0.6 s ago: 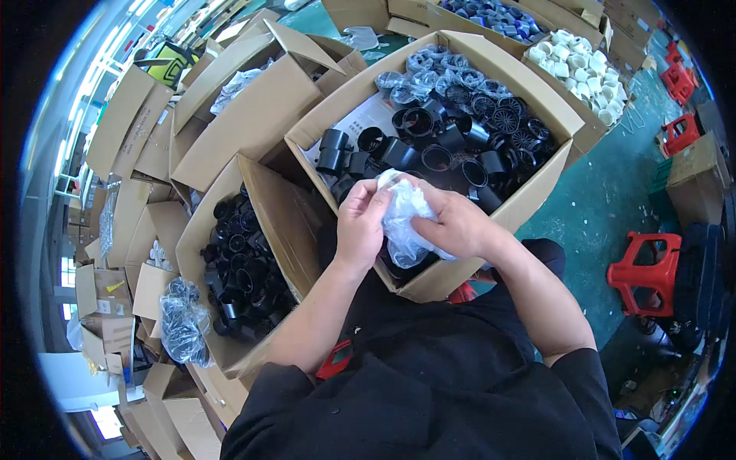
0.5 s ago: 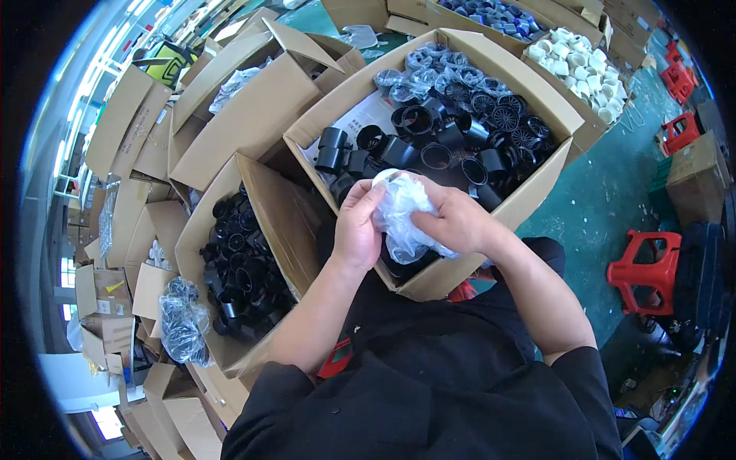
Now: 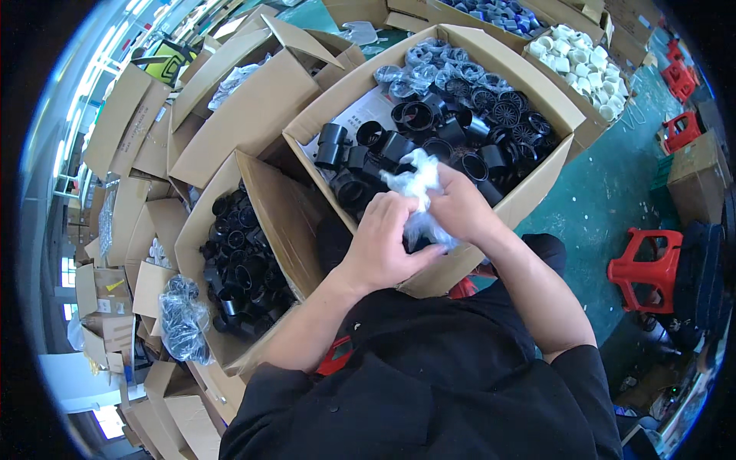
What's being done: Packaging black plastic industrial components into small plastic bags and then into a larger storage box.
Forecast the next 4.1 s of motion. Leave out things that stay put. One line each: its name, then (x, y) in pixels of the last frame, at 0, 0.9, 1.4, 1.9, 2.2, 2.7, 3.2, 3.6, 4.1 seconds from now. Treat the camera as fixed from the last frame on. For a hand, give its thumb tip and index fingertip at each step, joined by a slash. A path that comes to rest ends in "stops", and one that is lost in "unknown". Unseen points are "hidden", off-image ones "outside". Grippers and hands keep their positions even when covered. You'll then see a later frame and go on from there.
crumpled translucent white plastic bag: (420, 195) (421, 182) (426, 175) (429, 180) (416, 174) (410, 173) (400, 176) (407, 180) (391, 169)
left hand: (423, 220)/(417, 208) (416, 222)/(408, 202) (414, 208)/(406, 195) (419, 201)/(412, 191) (400, 194)/(392, 186) (412, 202)/(405, 205) (394, 195)/(388, 194) (421, 216)/(416, 213) (388, 181)/(381, 186)
right hand: (425, 197)/(418, 174) (427, 195)/(429, 170) (431, 185)/(431, 163) (431, 181)/(433, 159) (423, 195)/(423, 167) (426, 190)/(432, 165) (420, 192)/(415, 174) (428, 184)/(424, 163) (411, 194)/(415, 169)

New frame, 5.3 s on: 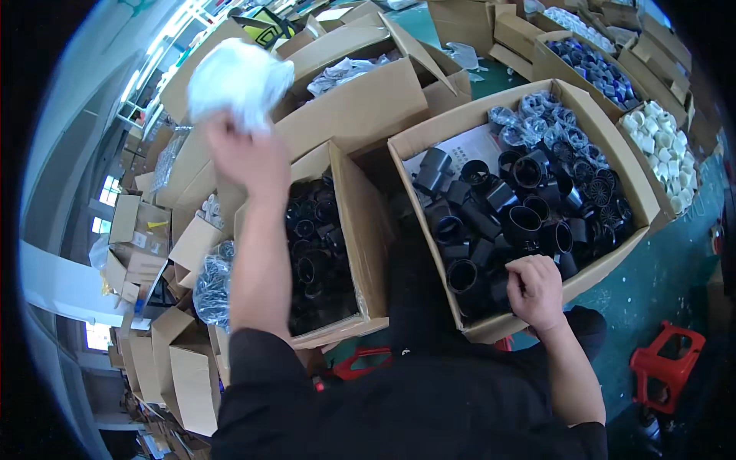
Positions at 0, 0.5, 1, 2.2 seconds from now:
left hand: (247, 122)/(221, 106) (434, 194)/(432, 184) (466, 230)/(465, 223) (481, 249)/(476, 236)
right hand: (519, 273)/(514, 266) (519, 274)/(516, 267) (509, 290)/(519, 271) (513, 314)/(527, 267)

